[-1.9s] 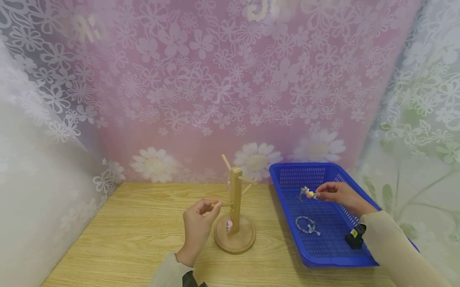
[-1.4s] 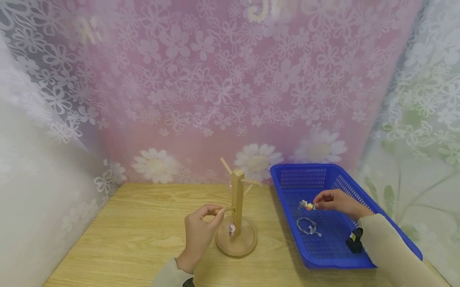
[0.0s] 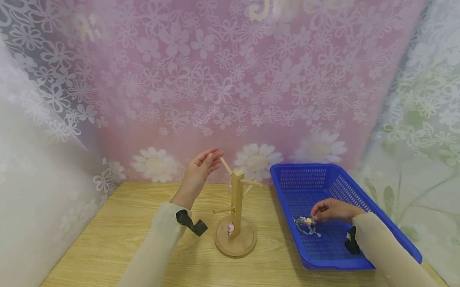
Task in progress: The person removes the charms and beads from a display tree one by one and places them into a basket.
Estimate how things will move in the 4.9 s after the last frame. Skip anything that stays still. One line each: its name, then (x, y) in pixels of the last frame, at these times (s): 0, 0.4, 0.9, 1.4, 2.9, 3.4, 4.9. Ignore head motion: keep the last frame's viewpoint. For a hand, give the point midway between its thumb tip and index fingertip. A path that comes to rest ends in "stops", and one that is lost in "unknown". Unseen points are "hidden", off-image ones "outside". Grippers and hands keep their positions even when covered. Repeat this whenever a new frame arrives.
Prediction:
left hand: (221, 151) (229, 155) (229, 160) (222, 164) (219, 167) (218, 167) (221, 171)
right hand: (317, 217) (318, 218) (319, 218) (320, 207) (271, 218) (251, 244) (246, 228)

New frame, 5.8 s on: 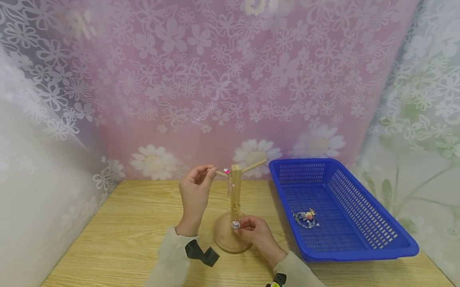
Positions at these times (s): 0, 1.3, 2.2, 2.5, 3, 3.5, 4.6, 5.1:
pink and white charm keychain: (236, 226) (233, 227) (235, 227) (239, 226) (242, 225) (245, 226) (250, 226) (251, 225)
right hand: (242, 228) (236, 232) (238, 232) (241, 231) (245, 230) (248, 231) (252, 230) (253, 230)

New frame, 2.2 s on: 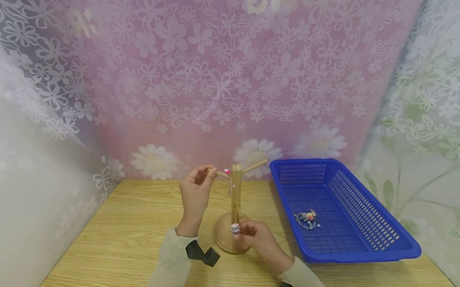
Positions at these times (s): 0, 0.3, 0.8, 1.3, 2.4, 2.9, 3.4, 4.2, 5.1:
pink and white charm keychain: (235, 228) (239, 227) (242, 226) (245, 227) (250, 227) (251, 226) (254, 225) (274, 215) (324, 203)
right hand: (238, 233) (242, 231) (245, 231) (249, 232) (253, 231) (254, 231) (256, 229) (275, 221) (323, 208)

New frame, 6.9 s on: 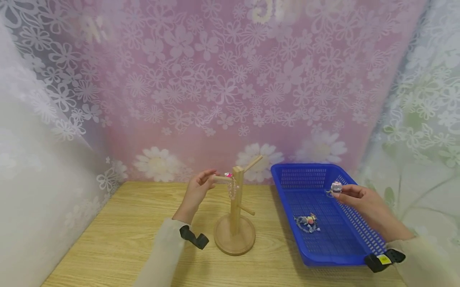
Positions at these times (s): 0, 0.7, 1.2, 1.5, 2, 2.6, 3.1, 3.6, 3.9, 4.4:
pink and white charm keychain: (336, 187) (320, 180) (316, 184) (314, 190) (311, 197) (311, 205) (305, 207) stops
left hand: (221, 173) (229, 174) (231, 175) (234, 177) (233, 178) (222, 187) (224, 189) (225, 190) (228, 190) (229, 186)
right hand: (338, 195) (323, 183) (320, 188) (319, 194) (317, 201) (318, 205) (319, 198) (318, 185) (305, 184) (276, 192)

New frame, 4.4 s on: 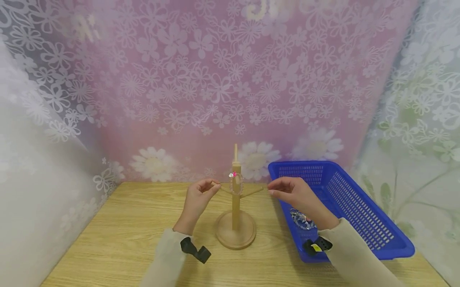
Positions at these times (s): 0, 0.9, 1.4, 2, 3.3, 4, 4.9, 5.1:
right hand: (273, 190) (252, 196) (250, 195) (246, 194) (244, 192) stops

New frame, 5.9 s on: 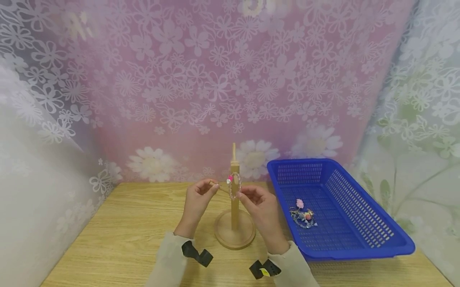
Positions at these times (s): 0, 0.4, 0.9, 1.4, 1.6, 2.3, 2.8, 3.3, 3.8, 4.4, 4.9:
pale pink bead bracelet: (235, 185) (235, 185) (236, 186) (236, 185) (236, 186) (237, 187) (236, 190) (236, 189) (237, 190) (244, 194) (267, 190)
right hand: (243, 191) (243, 190) (246, 187) (246, 183) (245, 183) (245, 179) (244, 178) (244, 178) (245, 179) (254, 182) (277, 178)

